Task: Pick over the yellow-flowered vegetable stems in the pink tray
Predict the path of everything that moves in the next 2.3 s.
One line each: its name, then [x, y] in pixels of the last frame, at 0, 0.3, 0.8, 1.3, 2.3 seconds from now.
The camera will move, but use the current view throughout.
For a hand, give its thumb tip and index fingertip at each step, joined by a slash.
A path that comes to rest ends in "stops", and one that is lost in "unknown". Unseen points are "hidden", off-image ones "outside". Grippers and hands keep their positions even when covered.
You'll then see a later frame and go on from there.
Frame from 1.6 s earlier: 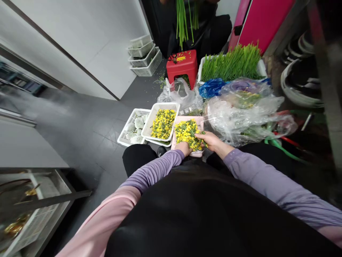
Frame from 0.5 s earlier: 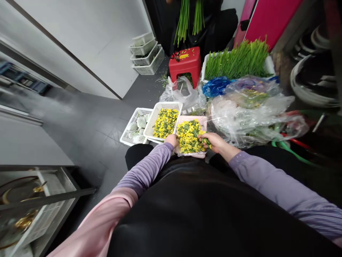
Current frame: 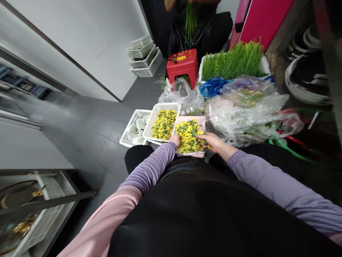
bunch of yellow-flowered stems: [203, 141] [202, 141] [201, 141] [200, 140] [215, 141]
left hand: [181, 141]/[181, 140] [178, 137]/[179, 136] [181, 133]/[181, 134] [188, 133]/[189, 135] [192, 175]/[194, 177]
right hand: [195, 136]/[199, 137] [195, 137]/[198, 137] [193, 139]/[196, 137] [193, 136]/[196, 135] [207, 139]/[210, 140]

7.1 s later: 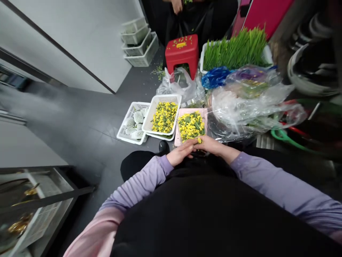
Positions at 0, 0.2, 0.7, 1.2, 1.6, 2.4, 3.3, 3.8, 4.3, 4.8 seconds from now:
bunch of yellow-flowered stems: [199, 141] [204, 134] [216, 125] [212, 122] [211, 121] [213, 122] [208, 125] [219, 118] [206, 126] [202, 126]
left hand: [192, 147]/[198, 141] [200, 138]/[206, 133] [195, 143]/[194, 142] [196, 143]/[194, 141] [193, 132]/[191, 133] [201, 140]/[199, 142] [200, 128]/[202, 127] [203, 135]/[200, 132] [191, 125]/[188, 126] [195, 126]/[195, 124]
right hand: [193, 148]/[193, 146] [197, 136]/[196, 134] [207, 122]/[211, 123] [205, 116]/[207, 118] [202, 118]/[205, 119] [207, 117]/[208, 118] [201, 124]/[203, 124] [211, 114]/[214, 115] [198, 126]/[201, 123] [197, 125]/[199, 125]

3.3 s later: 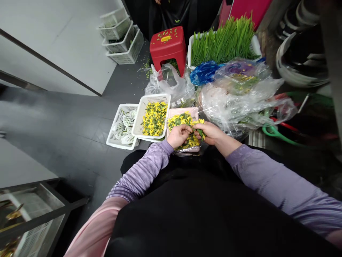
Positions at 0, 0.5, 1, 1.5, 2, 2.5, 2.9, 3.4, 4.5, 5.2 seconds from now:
bunch of yellow-flowered stems: [199, 130] [210, 121] [198, 131] [194, 130] [195, 133] [199, 131] [193, 132] [199, 130] [207, 124] [196, 130]
left hand: [192, 133]/[194, 132] [196, 138]/[192, 134] [183, 130]/[179, 130] [186, 131]/[186, 128] [188, 129]/[186, 129] [185, 128]/[182, 131] [187, 128]/[187, 132] [180, 133]/[182, 134] [198, 136]/[197, 134] [189, 132]/[190, 134]
right hand: [192, 129]/[195, 129] [203, 117]/[206, 118] [189, 130]/[192, 127] [188, 130]/[190, 129] [188, 136]/[188, 132] [192, 132]/[192, 130] [186, 134]/[187, 131] [192, 129]/[192, 127] [199, 121]/[197, 120] [192, 135]/[191, 129]

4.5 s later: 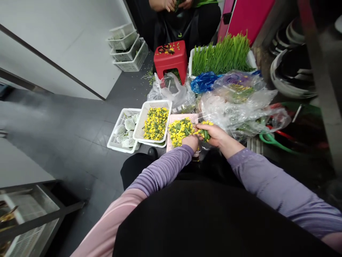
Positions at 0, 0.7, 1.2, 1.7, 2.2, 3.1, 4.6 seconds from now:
bunch of yellow-flowered stems: [205, 130] [195, 135] [195, 139] [202, 132] [200, 133] [185, 132] [190, 129]
left hand: [197, 141]/[196, 140] [188, 137]/[188, 139] [185, 139]/[186, 138] [190, 147]/[191, 145] [179, 134]/[178, 134] [177, 138]/[178, 139] [179, 133]/[179, 133]
right hand: [196, 127]/[195, 126] [190, 140]/[190, 135] [189, 145]/[190, 142] [193, 132]/[195, 130] [191, 133]/[192, 131] [179, 136]/[180, 133] [181, 129]/[183, 128]

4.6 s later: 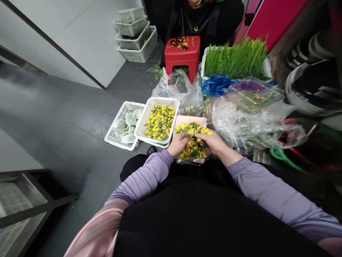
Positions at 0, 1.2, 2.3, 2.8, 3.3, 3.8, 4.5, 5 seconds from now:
bunch of yellow-flowered stems: [205, 136] [202, 138] [200, 140] [212, 138] [207, 141] [211, 138] [212, 137] [209, 139]
left hand: [191, 138]/[191, 138] [194, 143]/[198, 141] [191, 135]/[196, 137] [190, 149]/[189, 151] [193, 138]/[193, 142] [194, 154]/[193, 151] [193, 153]/[192, 153] [193, 142]/[192, 141]
right hand: [194, 135]/[196, 133] [194, 137]/[194, 135] [194, 142]/[195, 137] [202, 136]/[202, 134] [196, 141]/[195, 139] [203, 136]/[201, 133] [202, 133]/[203, 135] [199, 137]/[199, 137]

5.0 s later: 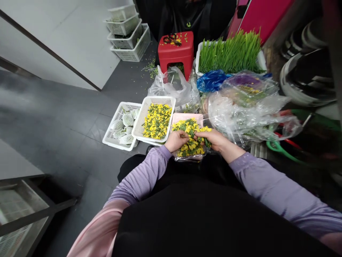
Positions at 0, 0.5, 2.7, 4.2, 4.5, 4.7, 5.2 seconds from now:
bunch of yellow-flowered stems: [205, 136] [198, 138] hidden hidden hidden hidden hidden
left hand: [189, 139]/[189, 139] [187, 138]/[189, 139] [192, 149]/[190, 148] [183, 150]/[186, 150] [189, 150]/[188, 150] [195, 152]/[192, 152] [193, 146]/[193, 147]
right hand: [195, 134]/[195, 133] [192, 142]/[191, 137] unknown

